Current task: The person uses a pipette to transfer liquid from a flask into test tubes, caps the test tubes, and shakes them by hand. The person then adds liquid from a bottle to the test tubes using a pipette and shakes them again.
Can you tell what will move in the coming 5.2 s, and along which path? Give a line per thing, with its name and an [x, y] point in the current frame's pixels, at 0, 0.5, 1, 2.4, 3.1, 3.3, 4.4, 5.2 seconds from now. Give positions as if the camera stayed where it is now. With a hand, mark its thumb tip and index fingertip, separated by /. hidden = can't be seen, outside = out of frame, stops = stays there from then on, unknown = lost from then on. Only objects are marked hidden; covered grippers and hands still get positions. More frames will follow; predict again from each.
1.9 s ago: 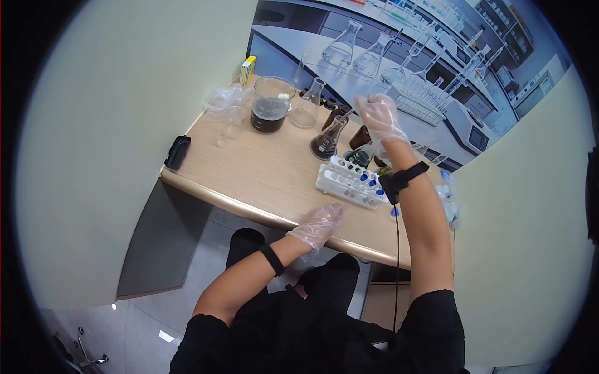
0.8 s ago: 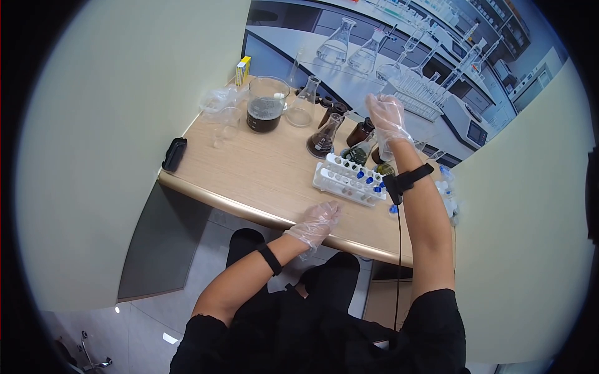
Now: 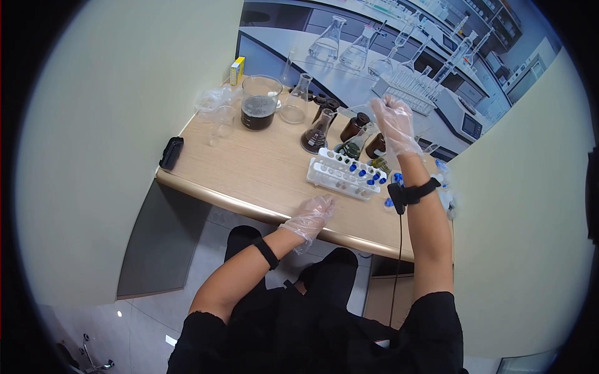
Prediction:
clear plastic pipette: [356, 107] [381, 187] [372, 198] [369, 198] [413, 136] [400, 132] [392, 131] [414, 138]
right hand: [375, 109]/[379, 111] [403, 187]/[405, 191] [395, 198]/[398, 202] [391, 194]/[395, 215] [430, 134]/[435, 138] [408, 122]/[413, 131] [397, 131]/[401, 133] [431, 147]/[436, 146]

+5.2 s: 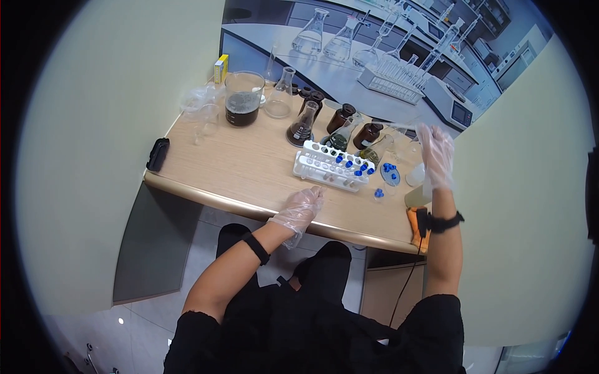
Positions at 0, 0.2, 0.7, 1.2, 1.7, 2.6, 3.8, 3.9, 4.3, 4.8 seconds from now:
clear plastic pipette: [401, 126] [389, 161] [363, 188] [356, 188] [355, 190] [358, 190] [397, 121] [386, 106] [356, 107] [352, 107]
right hand: [419, 134]/[423, 133] [413, 166]/[413, 165] [388, 187]/[393, 191] [380, 192]/[382, 192] [378, 191]/[384, 198] [383, 187]/[388, 205] [412, 126]/[419, 120] [405, 105]/[410, 105] [363, 96]/[370, 104] [353, 104]/[359, 109]

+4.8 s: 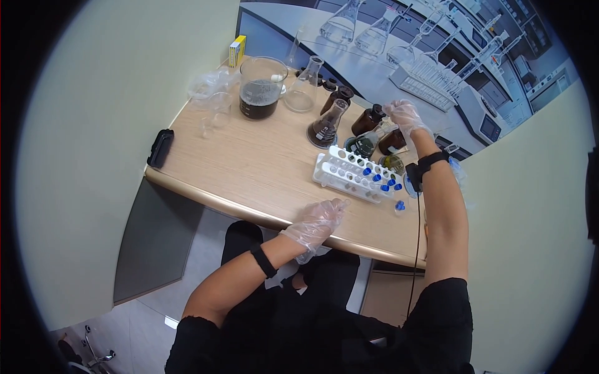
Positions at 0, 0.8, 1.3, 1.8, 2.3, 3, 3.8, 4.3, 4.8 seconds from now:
clear plastic pipette: [383, 108] [385, 109] [389, 109] [407, 113] [409, 113] [414, 116] [403, 209] [391, 214] [388, 217]
right hand: [385, 106]/[390, 112] [391, 104]/[394, 115] [401, 104]/[406, 113] [421, 108]/[426, 114] [421, 110]/[424, 114] [428, 110]/[432, 122] [431, 204]/[427, 225] [418, 210]/[415, 234] [414, 216]/[415, 236]

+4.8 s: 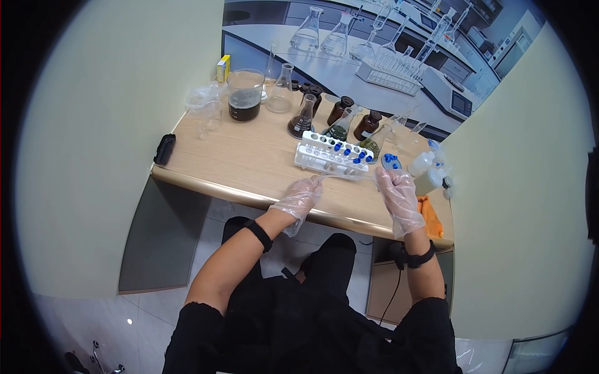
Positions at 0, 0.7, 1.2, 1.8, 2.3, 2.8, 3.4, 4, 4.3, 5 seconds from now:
clear plastic pipette: [356, 176] [355, 176] [355, 176] [369, 154] [332, 74] [316, 87] [315, 87] [330, 81] [357, 101] [360, 176]
right hand: [378, 171]/[384, 191] [378, 176]/[384, 187] [377, 177]/[382, 182] [391, 150]/[395, 162] [342, 61]/[353, 71] [317, 81]/[327, 86] [317, 81]/[324, 87] [342, 75]/[350, 80] [377, 101]/[383, 105] [384, 176]/[388, 179]

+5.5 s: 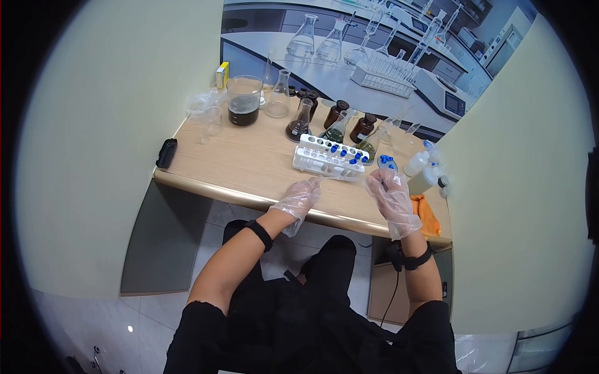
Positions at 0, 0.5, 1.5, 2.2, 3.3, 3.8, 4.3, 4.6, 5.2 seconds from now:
clear plastic pipette: [347, 177] [349, 178] [346, 180] [349, 178] [337, 104] [305, 114] stops
clear test tube: [314, 181] [315, 182] [314, 181] [315, 181] [317, 182] [316, 182] [328, 185] [335, 192] [335, 193]
left hand: [319, 189]/[317, 189] [320, 190]/[317, 191] [319, 190]/[317, 190] [319, 190]/[317, 188] [318, 191]/[320, 187] [317, 190]/[319, 184] [331, 192]/[326, 190] [338, 199]/[336, 195] [335, 200]/[334, 199]
right hand: [371, 179]/[374, 181] [372, 175]/[378, 188] [366, 178]/[373, 185] [369, 171]/[375, 181] [348, 105]/[359, 104] [334, 86]/[344, 84] [401, 165]/[399, 167] [386, 182]/[385, 181] [377, 190]/[376, 186]

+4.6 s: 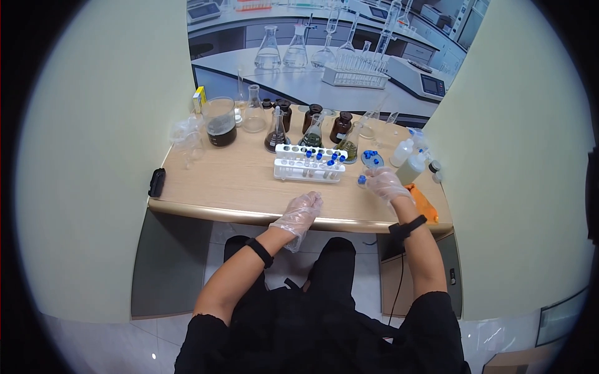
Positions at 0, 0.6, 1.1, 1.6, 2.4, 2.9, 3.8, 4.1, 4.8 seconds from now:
small blue test tube cap: hidden hidden hidden [364, 173] [362, 169] [367, 164] [339, 186] [327, 193] [317, 190]
right hand: [368, 178]/[368, 176] [362, 186]/[361, 182] [361, 186]/[361, 183] [359, 181]/[361, 179] [361, 172]/[365, 169] [367, 167]/[369, 165] [337, 187]/[338, 189] [328, 192]/[332, 192] [319, 190]/[317, 184]

